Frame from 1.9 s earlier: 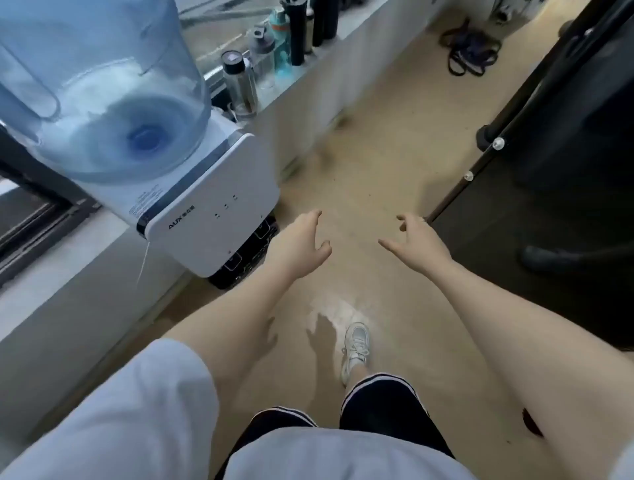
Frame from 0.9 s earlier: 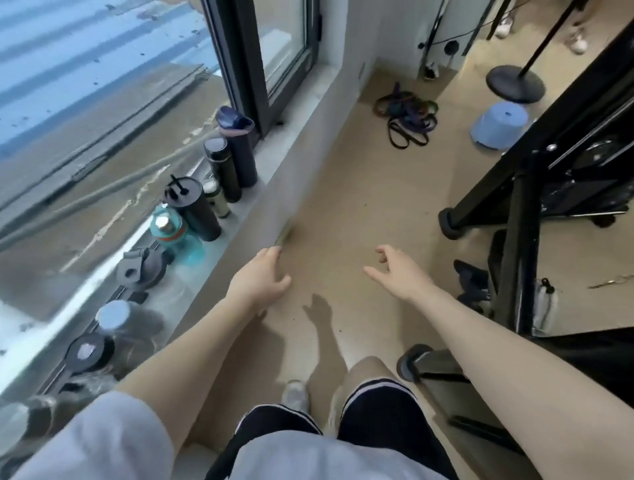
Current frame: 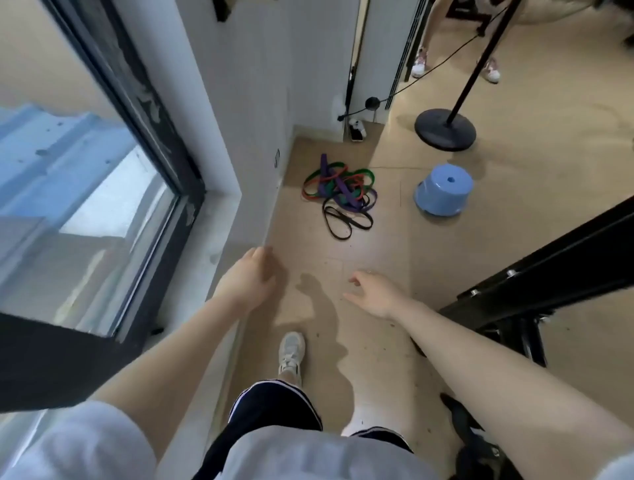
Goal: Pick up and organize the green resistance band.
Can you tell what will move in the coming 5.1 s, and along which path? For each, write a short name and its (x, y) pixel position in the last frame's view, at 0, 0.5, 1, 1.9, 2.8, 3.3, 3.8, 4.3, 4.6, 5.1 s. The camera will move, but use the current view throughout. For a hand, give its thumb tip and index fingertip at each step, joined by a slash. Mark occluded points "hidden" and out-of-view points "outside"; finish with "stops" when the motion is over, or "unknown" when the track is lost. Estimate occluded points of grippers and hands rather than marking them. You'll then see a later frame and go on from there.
green resistance band: (353, 182) (353, 182) (353, 182) (353, 182) (353, 182) (352, 196) (354, 165) (382, 121) (381, 104) (388, 107)
left hand: (274, 273)/(269, 246) (376, 150)/(380, 138) (411, 83)/(408, 83) (387, 25)/(377, 23) (378, 146)/(372, 152) (359, 190)/(351, 194) (360, 153)/(354, 155) (389, 110)/(390, 104) (400, 86)/(398, 81) (393, 91)/(389, 98)
right hand: (343, 294)/(351, 279) (421, 175)/(428, 178) (460, 103)/(465, 108) (410, 27)/(408, 33) (385, 142)/(379, 147) (362, 181)/(359, 186) (359, 151)/(360, 151) (390, 103)/(394, 99) (396, 99)/(387, 94) (403, 98)/(404, 100)

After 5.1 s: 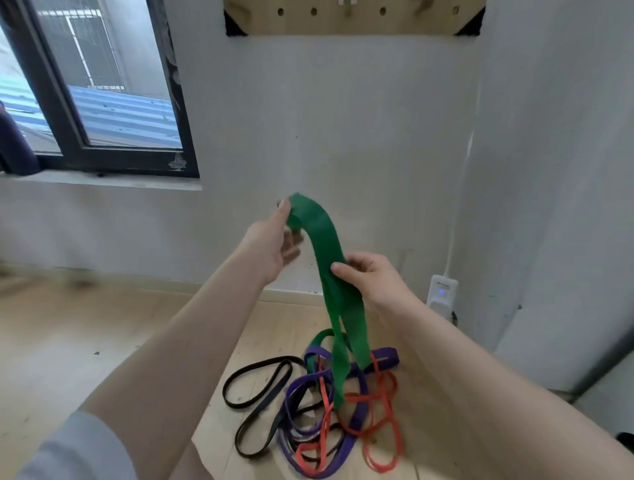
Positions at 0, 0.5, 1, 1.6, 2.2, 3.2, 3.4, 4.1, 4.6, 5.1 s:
green resistance band: (335, 272) (322, 263) (314, 266) (310, 273) (309, 282) (290, 309) (291, 300) (306, 320) (294, 309) (286, 314)
purple resistance band: (317, 396) (317, 396) (317, 396) (317, 396) (317, 396) (317, 396) (317, 396) (317, 396) (317, 396) (279, 374)
orange resistance band: (357, 411) (357, 411) (357, 411) (357, 411) (357, 411) (357, 411) (357, 411) (357, 411) (357, 411) (316, 442)
left hand: (289, 204)/(299, 222) (321, 259)/(313, 245) (302, 209)/(305, 213) (268, 219)/(281, 230) (304, 236)/(306, 232) (308, 318)/(293, 291) (303, 306)/(298, 294) (303, 306)/(309, 316) (293, 309)/(290, 301) (283, 311)/(285, 305)
right hand: (332, 264)/(324, 268) (323, 203)/(328, 212) (328, 271)/(309, 271) (309, 250)/(302, 252) (332, 246)/(306, 262) (293, 261)/(292, 263) (308, 252)/(300, 260) (314, 319)/(311, 316) (330, 303)/(318, 302) (296, 359)/(287, 328)

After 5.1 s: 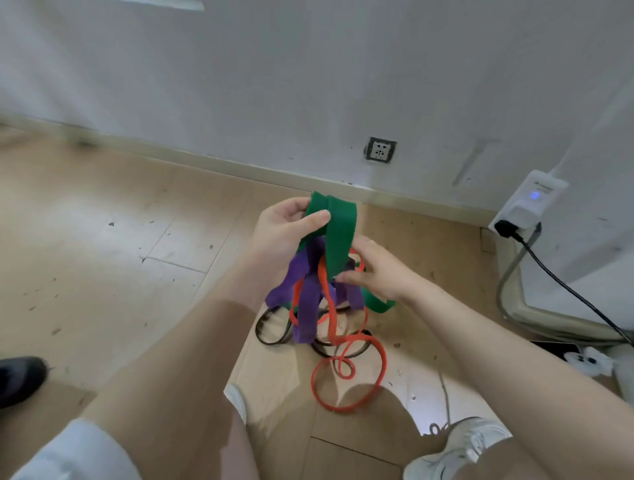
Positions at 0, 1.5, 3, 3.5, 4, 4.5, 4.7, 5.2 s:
green resistance band: (339, 230) (333, 252) (404, 242) (397, 263) (397, 255) (376, 317) stops
purple resistance band: (309, 287) (375, 267) (368, 302) (369, 299) (363, 289) (359, 294) (371, 261) (352, 245)
orange resistance band: (337, 336) (342, 320) (351, 345) (339, 329) (334, 326) (343, 336) (330, 322) (354, 328)
left hand: (326, 217)/(329, 207) (333, 225)/(333, 201) (366, 280)/(358, 246) (365, 230)/(355, 208) (333, 218)/(329, 204) (356, 230)/(358, 204) (343, 237)/(333, 202) (365, 275)/(355, 256)
right hand: (334, 276)/(324, 235) (404, 276)/(392, 255) (405, 234)/(393, 224) (387, 264)/(381, 250) (406, 246)/(398, 238) (365, 258)/(359, 244) (380, 242)/(369, 241) (361, 190)/(357, 184)

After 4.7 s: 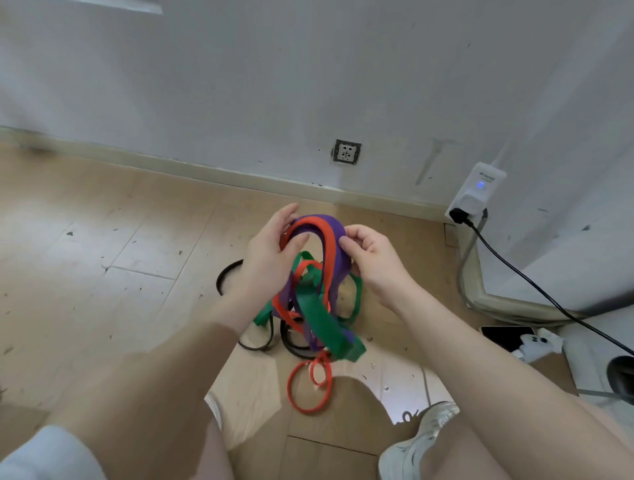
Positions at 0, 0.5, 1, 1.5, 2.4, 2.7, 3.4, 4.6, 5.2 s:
green resistance band: (319, 309) (319, 309) (319, 309) (319, 309) (314, 250) (310, 256) (308, 218) hidden hidden
purple resistance band: (329, 252) (313, 241) (302, 219) (288, 246) (279, 248) (283, 246) (276, 286) stops
orange resistance band: (297, 317) (322, 321) (298, 276) (322, 280) (323, 269) (335, 262) (338, 268) (342, 409) (342, 409)
left hand: (305, 232)/(295, 200) (330, 269)/(321, 252) (294, 183)/(292, 182) (311, 292)/(317, 266) (301, 295)/(294, 289) (290, 298)/(283, 289) (306, 237)/(315, 230) (317, 27)/(314, 76) (332, 124)/(325, 111)
right hand: (341, 237)/(331, 236) (322, 188)/(317, 181) (331, 182)/(328, 177) (318, 314)/(325, 303) (316, 311)/(325, 306) (334, 292)/(338, 292) (337, 276)/(341, 274) (369, 152)/(374, 141) (372, 82)/(343, 104)

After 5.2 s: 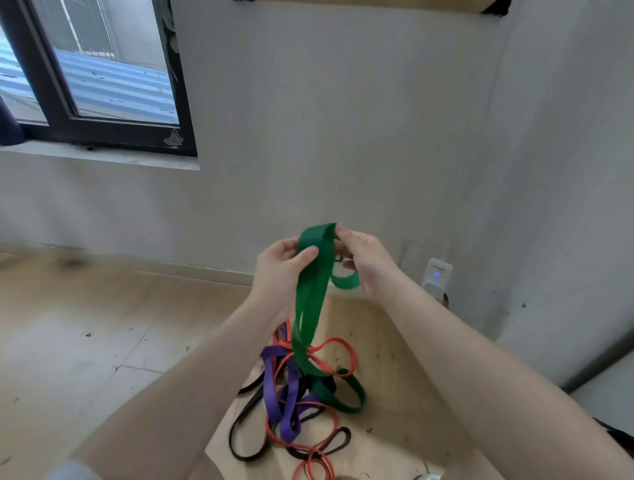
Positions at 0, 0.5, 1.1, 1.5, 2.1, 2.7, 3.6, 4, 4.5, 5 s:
green resistance band: (313, 282) (350, 192) (326, 284) (329, 292) (322, 295) (329, 314) (323, 336) (315, 342) (331, 316) (324, 324)
left hand: (314, 249)/(309, 241) (323, 78)/(325, 73) (319, 237)/(329, 234) (323, 233)/(336, 223) (314, 228)/(316, 230) (324, 286)/(329, 273) (319, 292)/(324, 285) (314, 289)/(314, 281) (334, 297)/(336, 285) (326, 280)/(335, 283)
right hand: (335, 226)/(319, 237) (331, 181)/(346, 162) (326, 207)/(322, 210) (332, 216)/(318, 223) (323, 252)/(326, 239) (321, 234)/(323, 229) (340, 287)/(345, 281) (328, 291)/(336, 278) (345, 250)/(352, 245) (344, 287)/(339, 285)

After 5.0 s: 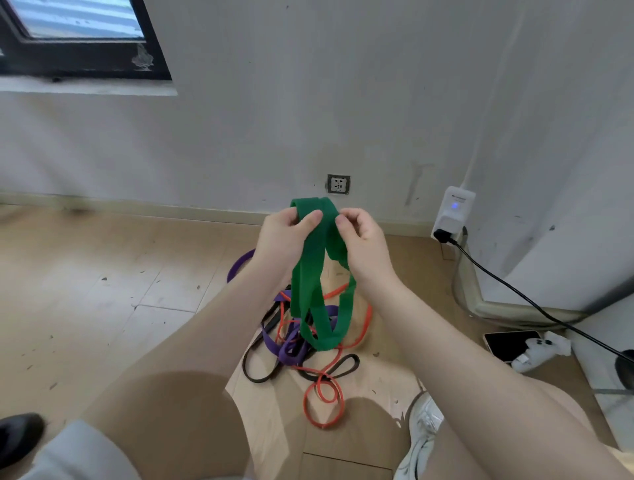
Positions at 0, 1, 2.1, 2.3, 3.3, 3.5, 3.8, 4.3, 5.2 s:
green resistance band: (317, 259) (318, 290) (318, 253) (318, 249) (301, 263) (306, 268) (296, 271) (302, 282) (361, 281)
left hand: (316, 210)/(326, 213) (298, 235)/(294, 232) (316, 184)/(315, 185) (310, 171)/(302, 175) (240, 236)/(242, 240) (245, 232)/(244, 238) (290, 214)/(296, 207) (302, 205)/(299, 221) (367, 139)/(370, 118)
right hand: (337, 217)/(332, 214) (322, 243)/(315, 236) (344, 280)/(359, 274) (330, 309)/(363, 305) (409, 261)/(399, 266) (393, 277)/(387, 282) (379, 266)/(379, 254) (334, 232)/(332, 215) (349, 227)/(354, 186)

